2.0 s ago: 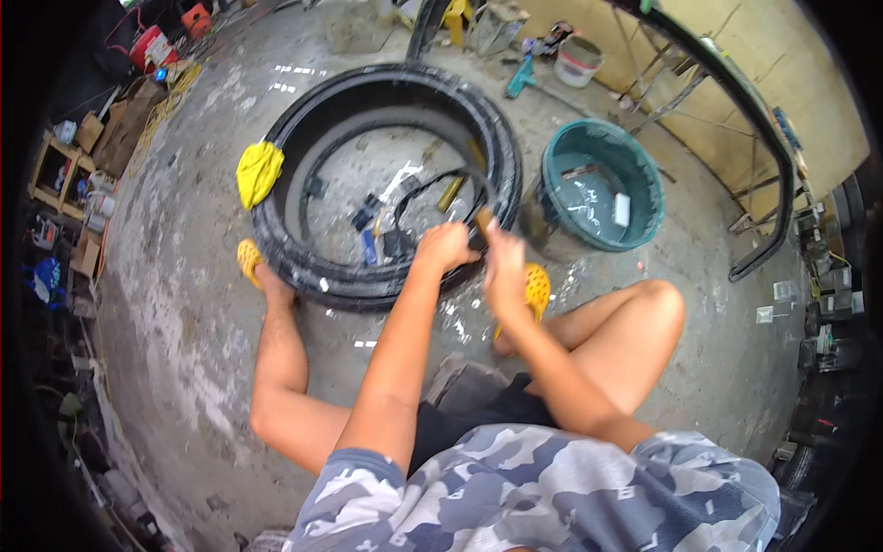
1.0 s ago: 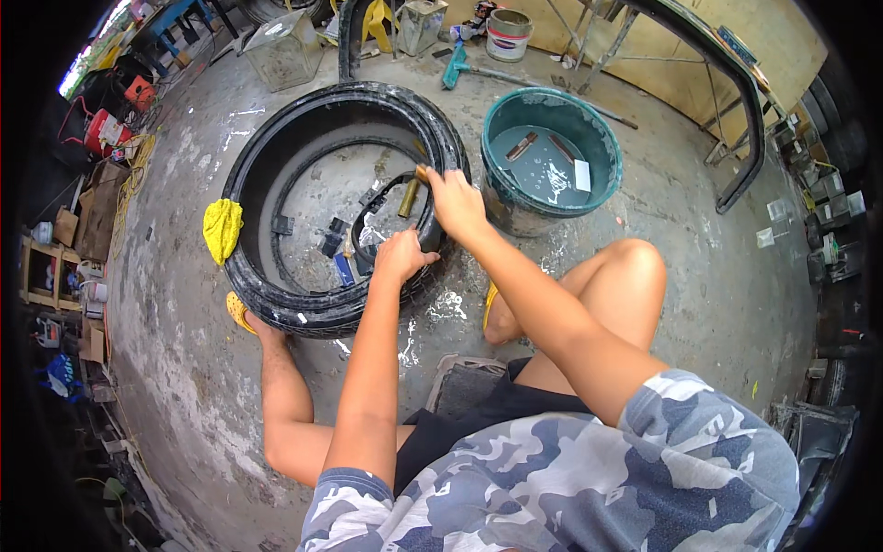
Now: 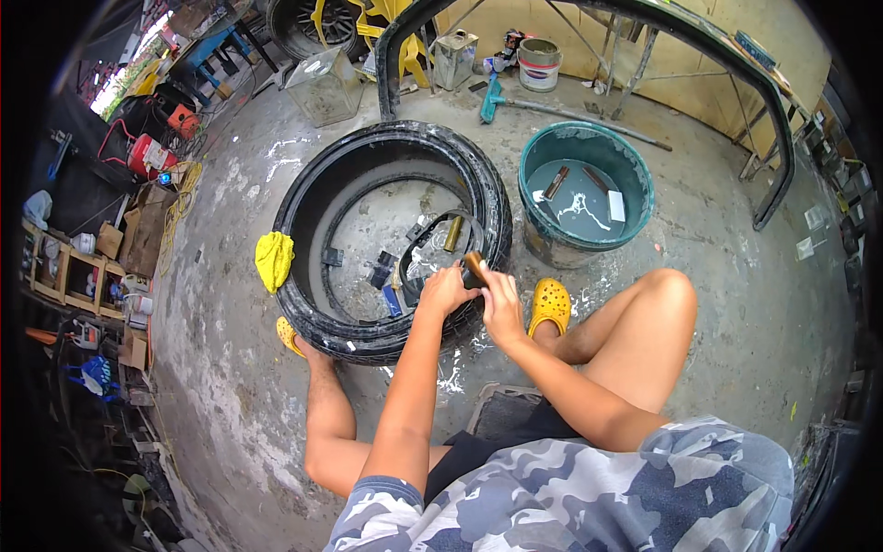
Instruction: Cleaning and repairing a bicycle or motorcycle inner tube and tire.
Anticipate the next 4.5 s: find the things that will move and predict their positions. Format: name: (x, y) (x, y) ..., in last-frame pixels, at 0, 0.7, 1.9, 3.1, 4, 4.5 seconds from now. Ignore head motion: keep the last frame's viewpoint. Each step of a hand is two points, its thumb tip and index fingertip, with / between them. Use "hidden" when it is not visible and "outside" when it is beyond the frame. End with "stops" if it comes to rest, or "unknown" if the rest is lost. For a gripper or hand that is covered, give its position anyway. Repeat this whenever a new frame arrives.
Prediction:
black ring-shaped trim with green patches: (439, 235) (465, 247) (424, 270) (384, 284) (436, 349) (427, 344)
sanding block wrapped in black sandpaper: (476, 269) (503, 211) (431, 265) (512, 252) (470, 289) (467, 297)
left hand: (476, 294)/(454, 263) (481, 288)/(457, 259) (439, 281)/(413, 257) (424, 313)/(403, 314) (506, 345)/(498, 347) (477, 318)/(457, 315)
right hand: (487, 276)/(487, 247) (500, 228)/(502, 204) (457, 285)/(444, 251) (510, 251)/(513, 225) (472, 287)/(452, 256) (467, 300)/(450, 273)

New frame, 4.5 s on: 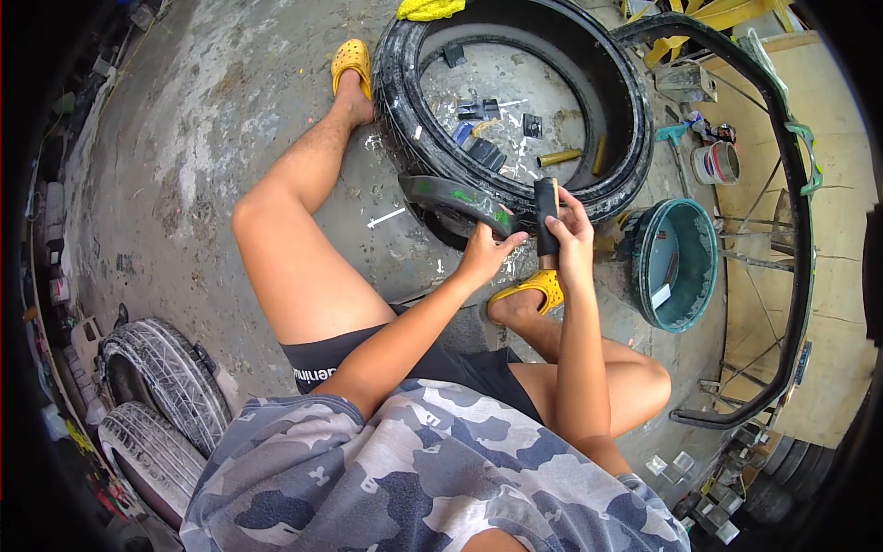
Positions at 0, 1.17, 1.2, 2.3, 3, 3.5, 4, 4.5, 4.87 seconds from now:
black ring-shaped trim with green patches: (458, 204) (478, 220) (478, 219) (481, 203) (474, 204) (473, 207) (486, 207) stops
sanding block wrapped in black sandpaper: (546, 218) (535, 234) (534, 233) (544, 231) (505, 168) (508, 185) (538, 206) (506, 186) (516, 197)
left hand: (521, 235)/(507, 213) (415, 213)/(442, 223) (413, 213)/(438, 222) (428, 168)/(436, 179) (435, 179)/(434, 189) (437, 185)/(432, 191) (443, 187)/(439, 192) (445, 188)/(444, 190) (447, 187)/(447, 188)
right hand: (546, 220)/(556, 187) (533, 228)/(558, 209) (532, 228)/(557, 210) (545, 232)/(560, 205) (517, 191)/(516, 153) (519, 205)/(513, 162) (536, 215)/(529, 172) (507, 199)/(495, 155) (521, 211)/(502, 164)

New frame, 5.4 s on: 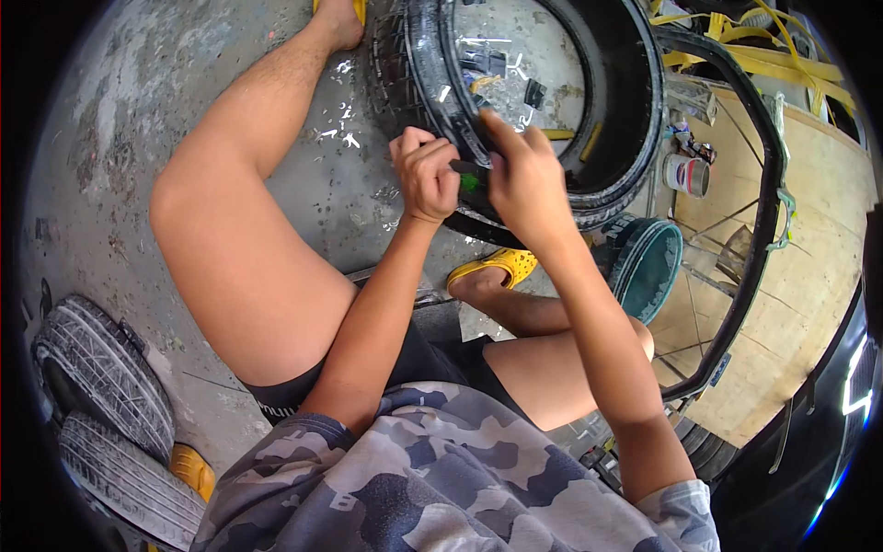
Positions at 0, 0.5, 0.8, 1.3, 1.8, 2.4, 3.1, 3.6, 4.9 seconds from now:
black ring-shaped trim with green patches: (473, 190) (474, 191) (483, 193) (481, 194) (492, 214) (492, 215) (493, 213) (466, 215) (491, 193)
sanding block wrapped in black sandpaper: (490, 135) (504, 154) (516, 151) (531, 179) (556, 228) (523, 243) (526, 217) (492, 168) (535, 216)
left hand: (454, 168)/(449, 164) (447, 168)/(442, 166) (452, 168)/(446, 165) (444, 165)/(437, 160) (472, 175)/(467, 172) (474, 188)/(469, 184) (474, 186)/(468, 184) (468, 184)/(461, 184) (477, 146)/(484, 135)
right hand: (504, 164)/(501, 121) (520, 183)/(519, 135) (532, 185)/(533, 137) (539, 201)/(548, 158) (557, 230)/(573, 204) (524, 239)/(535, 214) (518, 226)/(529, 188) (496, 206)/(510, 161) (537, 210)/(557, 192)

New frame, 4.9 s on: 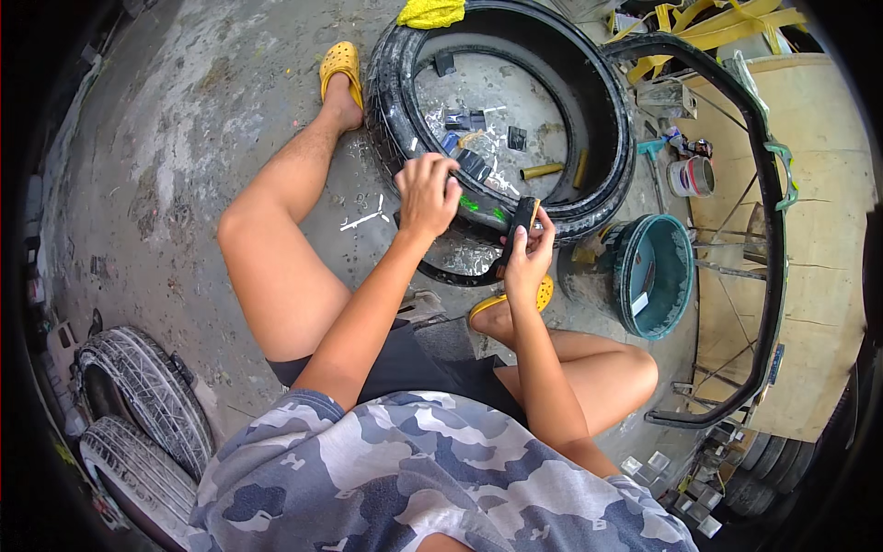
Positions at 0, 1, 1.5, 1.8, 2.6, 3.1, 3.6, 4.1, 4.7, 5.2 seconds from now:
black ring-shaped trim with green patches: (476, 218) (467, 228) (464, 227) (469, 228) (456, 226) (471, 231) (474, 230) (494, 204) (471, 202) (488, 208)
sanding block wrapped in black sandpaper: (520, 232) (500, 236) (481, 214) (493, 234) (471, 197) (513, 245) (529, 262) (547, 233) (519, 168) (539, 243)
left hand: (456, 181)/(459, 172) (448, 192)/(442, 191) (450, 191)/(444, 189) (450, 192)/(444, 191) (444, 191)/(439, 191) (446, 192)/(441, 191) (447, 188)/(442, 187) (468, 150)/(456, 161) (459, 147)/(448, 160) (459, 146)/(448, 160)
right hand: (520, 225)/(536, 207) (503, 250)/(498, 212) (487, 232)/(481, 191) (495, 251)/(489, 208) (483, 232)/(477, 189) (512, 251)/(513, 216) (532, 266)/(540, 241) (537, 232)/(557, 212) (514, 195)/(530, 163) (524, 245)/(545, 218)

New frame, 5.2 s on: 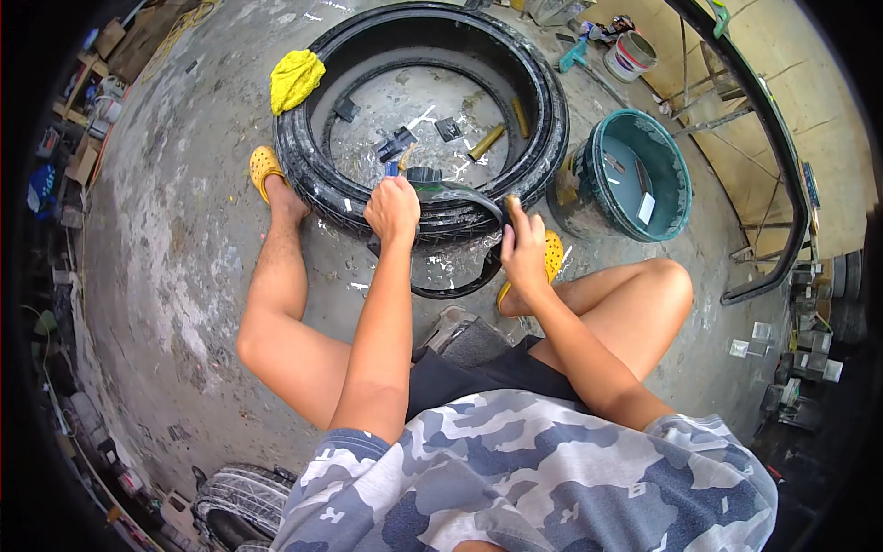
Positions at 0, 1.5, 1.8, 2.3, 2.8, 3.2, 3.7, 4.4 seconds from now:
black ring-shaped trim with green patches: (453, 210) (466, 187) (469, 187) (477, 186) (468, 188) (467, 189) (463, 188) (448, 186)
sanding block wrapped in black sandpaper: (510, 215) (527, 160) (524, 180) (533, 160) (529, 209) (518, 168) (518, 204) (545, 172)
left hand: (394, 176)/(396, 191) (451, 133)/(425, 142) (451, 134)/(425, 144) (456, 133)/(428, 140) (448, 135)/(420, 142) (449, 136)/(421, 143) (447, 136)/(418, 144) (439, 134)/(420, 152)
right hand: (500, 224)/(501, 190) (537, 193)/(530, 152) (539, 205)/(525, 169) (540, 184)/(540, 153) (536, 215)/(542, 187) (538, 194)/(518, 164) (529, 226)/(520, 189) (542, 187)/(553, 161)

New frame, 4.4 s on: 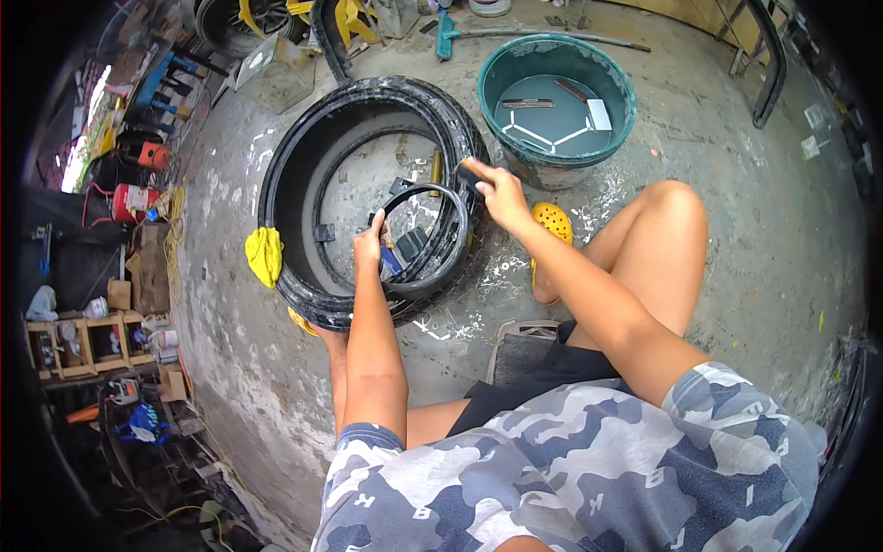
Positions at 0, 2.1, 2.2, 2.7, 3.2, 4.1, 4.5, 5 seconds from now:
black ring-shaped trim with green patches: (425, 240) (409, 226) (420, 216) (416, 219) (422, 211) (422, 214) (418, 218) (424, 209)
sanding block wrapped in black sandpaper: (473, 175) (432, 220) (436, 174) (442, 216) (451, 181) (438, 177) (433, 203) (440, 172)
left hand: (383, 213)/(387, 232) (420, 247)/(407, 237) (425, 244)/(411, 232) (420, 246)/(409, 233) (422, 239)/(410, 225) stops
right hand: (483, 188)/(472, 161) (441, 214)/(431, 186) (444, 193)/(437, 167) (448, 224)/(444, 193) (447, 186)/(452, 162) (446, 194)/(446, 173) (440, 211)/(439, 187) (439, 194)/(443, 169)

